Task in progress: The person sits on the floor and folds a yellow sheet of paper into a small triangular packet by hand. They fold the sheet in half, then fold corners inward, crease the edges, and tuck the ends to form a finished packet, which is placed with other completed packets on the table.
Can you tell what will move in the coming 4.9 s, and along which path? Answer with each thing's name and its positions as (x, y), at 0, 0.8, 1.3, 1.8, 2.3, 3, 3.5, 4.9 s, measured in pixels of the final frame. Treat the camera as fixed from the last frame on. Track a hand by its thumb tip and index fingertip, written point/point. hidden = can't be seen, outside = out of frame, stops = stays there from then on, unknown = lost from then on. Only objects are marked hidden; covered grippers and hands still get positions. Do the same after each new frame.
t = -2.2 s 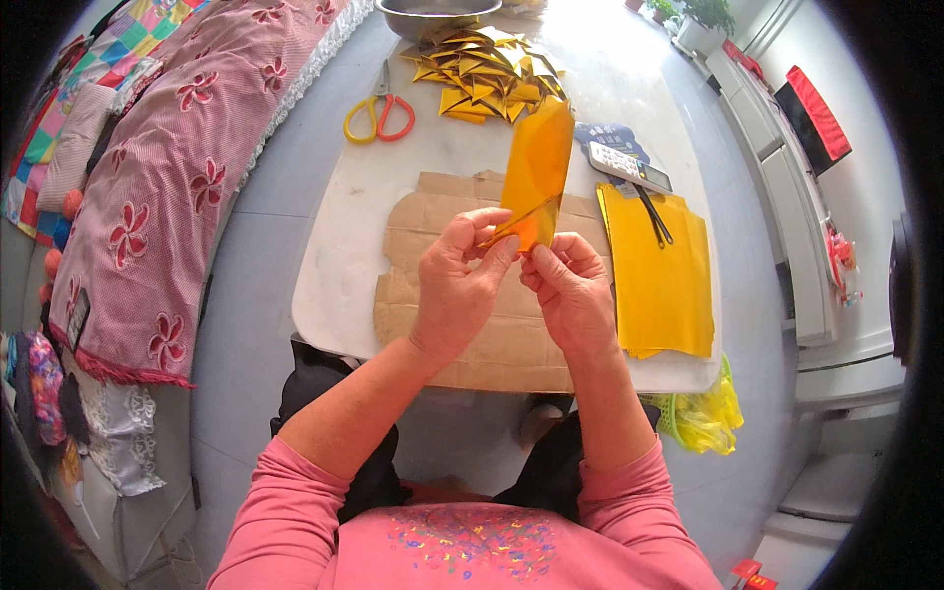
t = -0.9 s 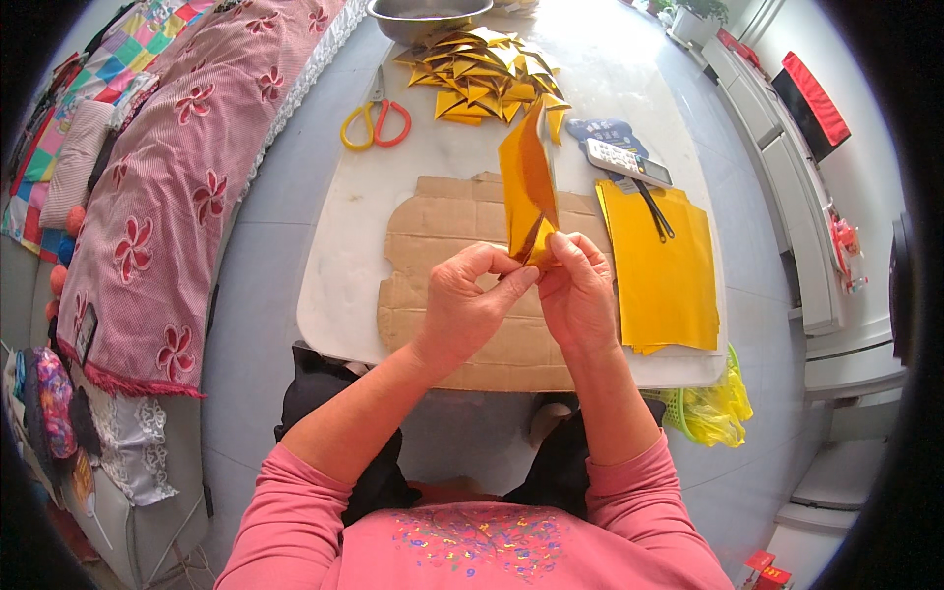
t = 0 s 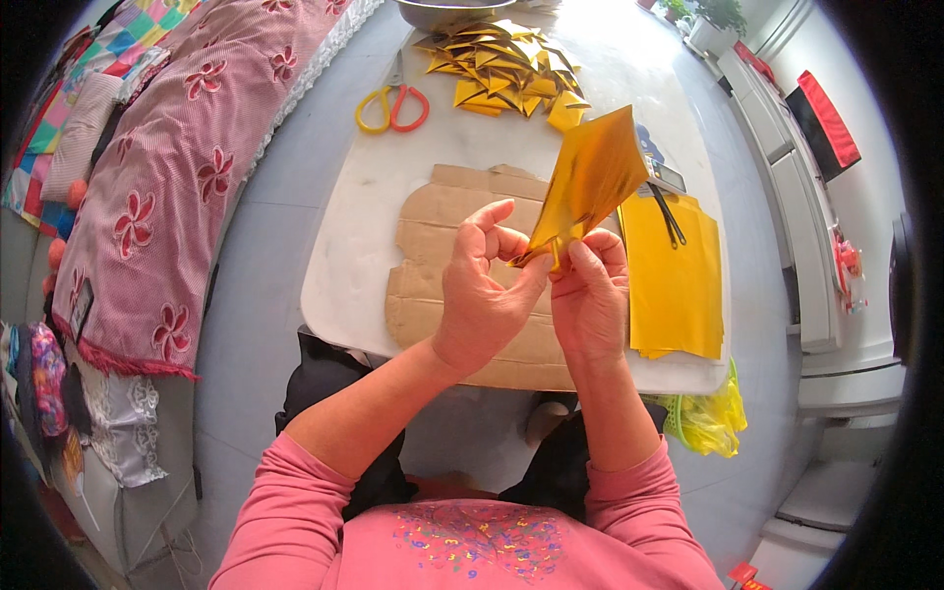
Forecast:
partly folded gold paper sheet: (587, 184) (569, 190) (560, 200) (561, 205) (520, 204) (499, 186) (517, 203) (540, 225)
left hand: (543, 260)/(509, 205) (537, 253)/(499, 208) (527, 255)/(502, 225) (509, 244)/(496, 219) (529, 251)/(535, 245) (516, 236)/(525, 225) (523, 253)/(529, 247) (527, 265)/(538, 256)
right hand: (584, 248)/(593, 239) (578, 241)/(581, 227) (579, 241)/(587, 225) (581, 239)/(590, 225) (553, 244)/(554, 235) (542, 261)/(552, 247) (531, 276)/(537, 286) (573, 260)/(552, 263)

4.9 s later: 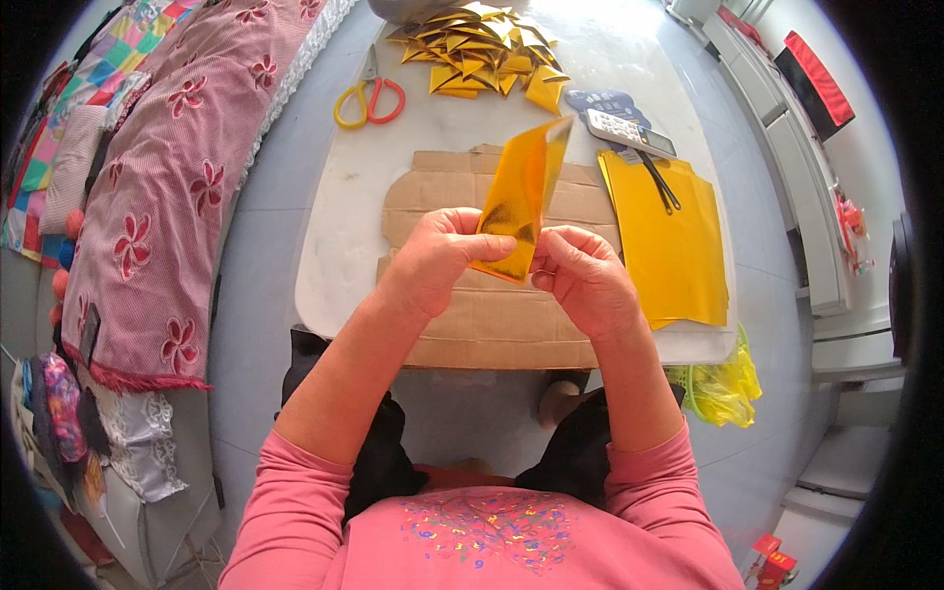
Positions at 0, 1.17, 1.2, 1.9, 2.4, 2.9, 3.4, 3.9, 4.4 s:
partly folded gold paper sheet: (521, 199) (547, 205) (546, 205) (554, 208) (562, 205) (554, 210) (580, 224) (498, 276) (500, 248)
left hand: (511, 241)/(523, 231) (512, 236)/(512, 223) (509, 235)/(510, 223) (516, 244)/(519, 231) (502, 245)/(500, 244) (493, 220)/(492, 222) (458, 202)/(464, 207) (507, 246)/(514, 242) (500, 231)/(511, 227)
right hand: (558, 232)/(538, 237) (546, 231)/(534, 229) (545, 231)/(533, 229) (545, 237)/(541, 243) (556, 229)/(555, 230) (543, 240)/(537, 233) (561, 243)/(561, 234) (528, 265)/(527, 249) (534, 241)/(522, 243)

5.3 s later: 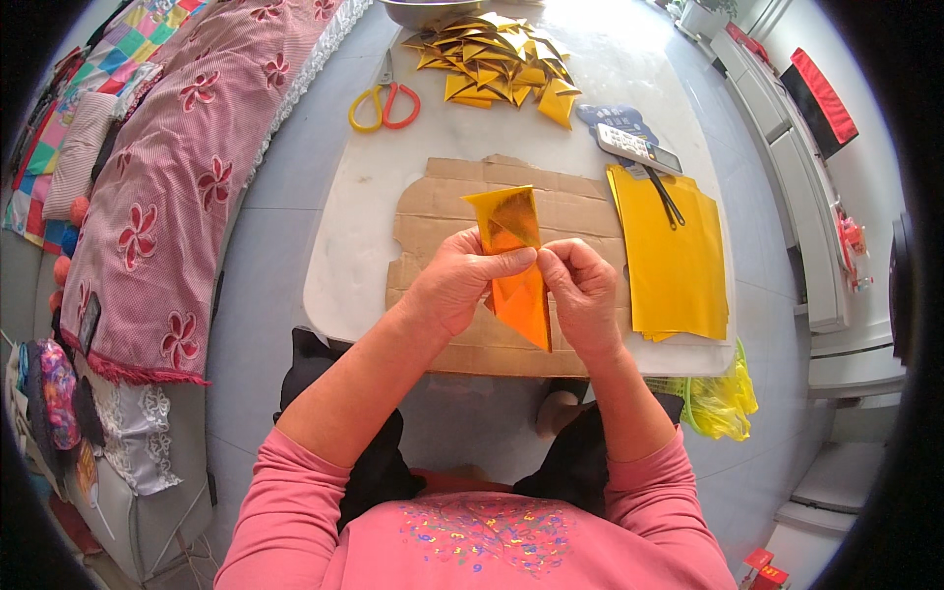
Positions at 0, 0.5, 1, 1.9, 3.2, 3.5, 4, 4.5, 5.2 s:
partly folded gold paper sheet: (513, 265) (513, 283) (520, 275) (521, 268) (554, 248) (519, 273) (513, 267) (508, 263) (463, 215)
left hand: (524, 250)/(530, 240) (532, 266)/(537, 257) (535, 267)/(537, 261) (532, 273)/(536, 264) (512, 228)/(518, 238) (531, 257)/(534, 258) (525, 253)/(528, 252) (522, 255)/(523, 248) (473, 208)/(477, 197)
right hand: (541, 254)/(536, 259) (540, 251)/(532, 262) (541, 255)/(536, 265) (543, 248)/(538, 260) (570, 234)/(561, 246) (533, 258)/(529, 266) (535, 258)/(525, 270) (524, 273)/(518, 284) (521, 303)/(523, 304)

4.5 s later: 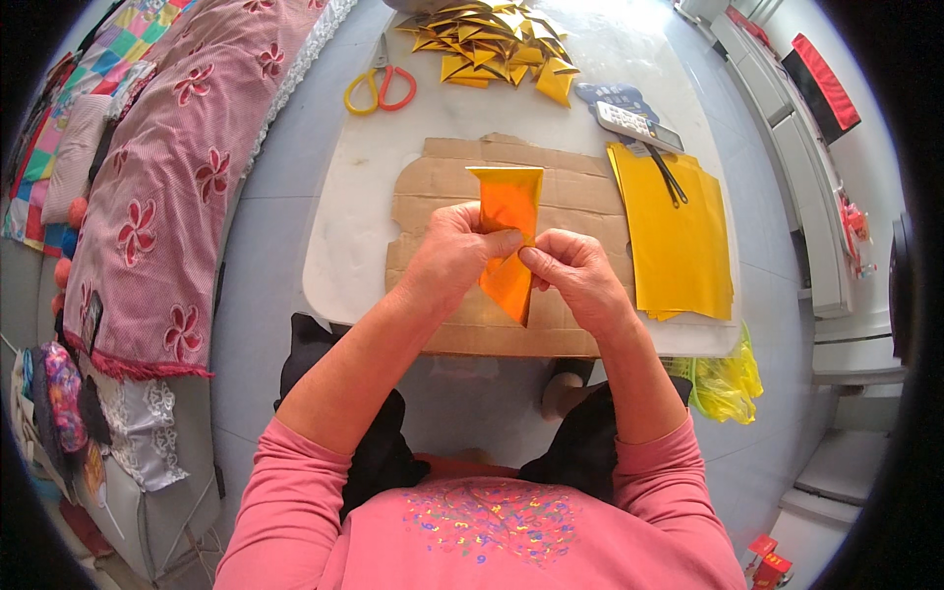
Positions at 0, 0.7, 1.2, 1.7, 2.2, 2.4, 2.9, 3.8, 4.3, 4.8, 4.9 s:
partly folded gold paper sheet: (509, 240) (462, 194) (523, 250) (552, 237) (558, 234) (557, 235) (548, 197) (555, 178) (559, 179) (535, 165) (537, 163)
left hand: (522, 232)/(524, 225) (471, 186)/(475, 175) (536, 239)/(540, 239) (538, 254)/(531, 255) (535, 259)/(556, 232) (538, 269)/(549, 260) (524, 239)/(537, 227) (542, 240)/(548, 230) (547, 254)/(549, 239) (525, 216)/(527, 214) (525, 217)/(525, 212)
right hand: (525, 251)/(519, 262) (523, 282)/(525, 283) (549, 235)/(540, 246) (568, 223)/(561, 235) (581, 210)/(569, 223) (579, 213)/(568, 225) (589, 237)/(581, 203) (605, 216)/(589, 216) (600, 208)/(588, 222) (575, 207)/(569, 212) (570, 212)/(565, 215)

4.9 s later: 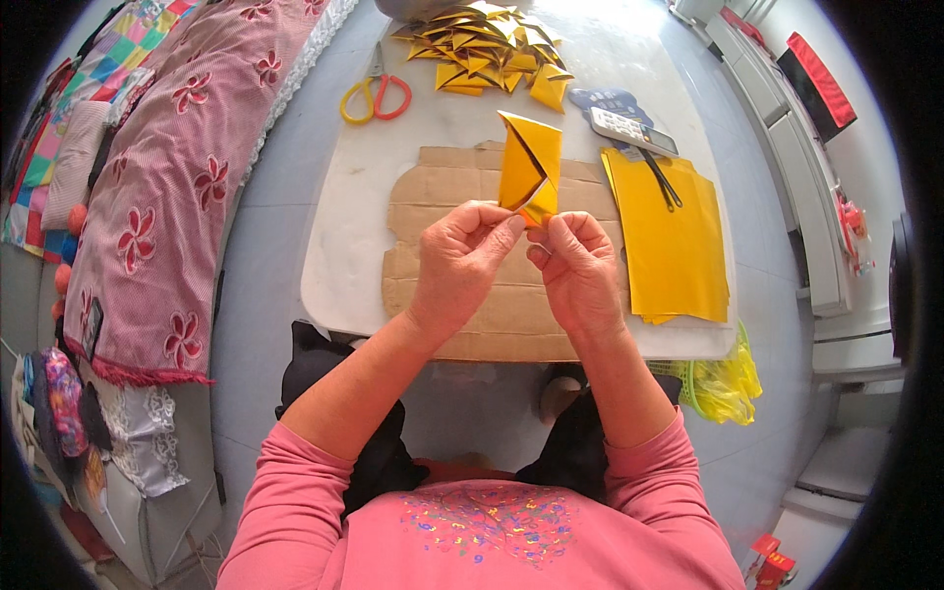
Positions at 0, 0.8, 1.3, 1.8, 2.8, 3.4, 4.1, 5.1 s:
partly folded gold paper sheet: (529, 171) (531, 175) (546, 180) (553, 183) (547, 185) (535, 196) (504, 200) (530, 209)
left hand: (517, 224)/(518, 220) (516, 227)/(484, 189) (521, 235)/(487, 188) (524, 237)/(514, 219) (514, 237)/(509, 245) (518, 250)/(515, 266) (513, 228)/(525, 230) (531, 239)/(538, 246)
right hand: (563, 219)/(557, 222) (551, 222)/(551, 224) (550, 224)/(542, 214) (557, 223)/(550, 220) (552, 224)/(544, 219) (557, 223)/(545, 220) (549, 228)/(540, 233) (569, 224)/(568, 229)

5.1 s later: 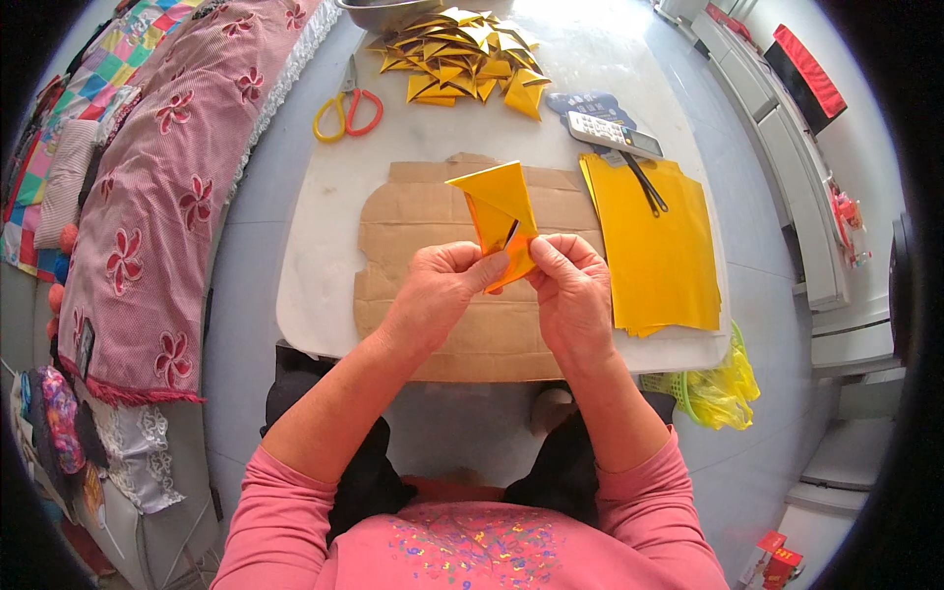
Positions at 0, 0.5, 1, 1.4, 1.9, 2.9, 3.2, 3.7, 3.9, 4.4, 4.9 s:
partly folded gold paper sheet: (501, 224) (495, 212) (496, 210) (498, 213) (509, 203) (539, 191) (541, 189) (506, 203) (508, 202) (505, 202) (486, 226)
left hand: (503, 256)/(512, 262) (495, 246)/(508, 244) (492, 242)/(501, 243) (495, 241)/(507, 241) (520, 257)/(525, 246) (504, 256)/(504, 256) (499, 250)/(506, 250) (504, 256)/(500, 262) (496, 255)/(485, 264) (484, 252)/(485, 257) (496, 244)/(504, 237)
right hand: (543, 239)/(542, 244) (529, 240)/(527, 242) (529, 244)/(522, 256) (532, 248)/(522, 260) (537, 250)/(528, 259) (558, 248)/(544, 251) (557, 243)/(546, 248) (517, 258)/(516, 269) (522, 258)/(519, 271) (526, 261)/(519, 271) (515, 266)/(513, 278)

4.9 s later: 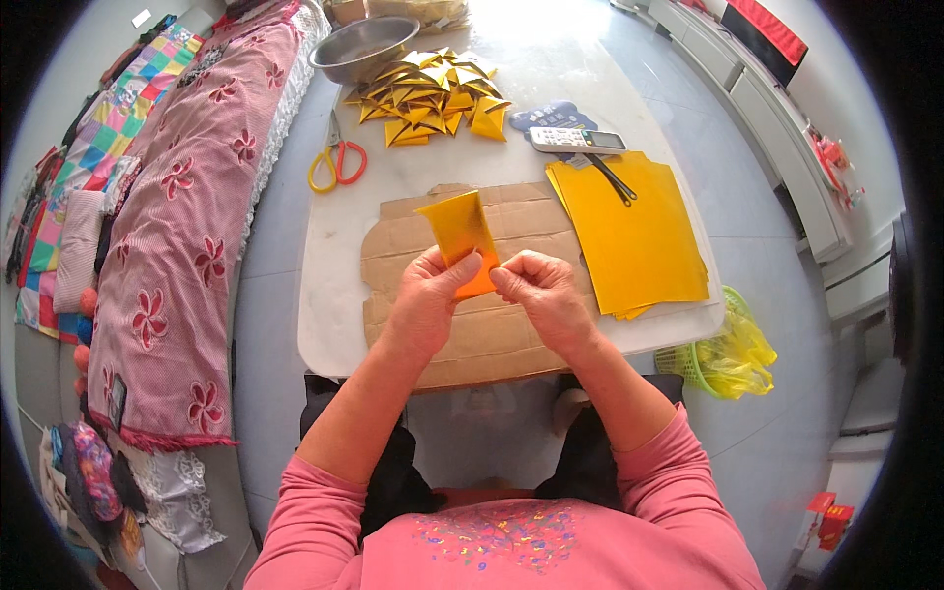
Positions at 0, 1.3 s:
partly folded gold paper sheet: (463, 243) (483, 289)
left hand: (472, 257)/(479, 249) (495, 288)/(495, 274)
right hand: (494, 273)/(495, 284) (490, 248)/(497, 262)

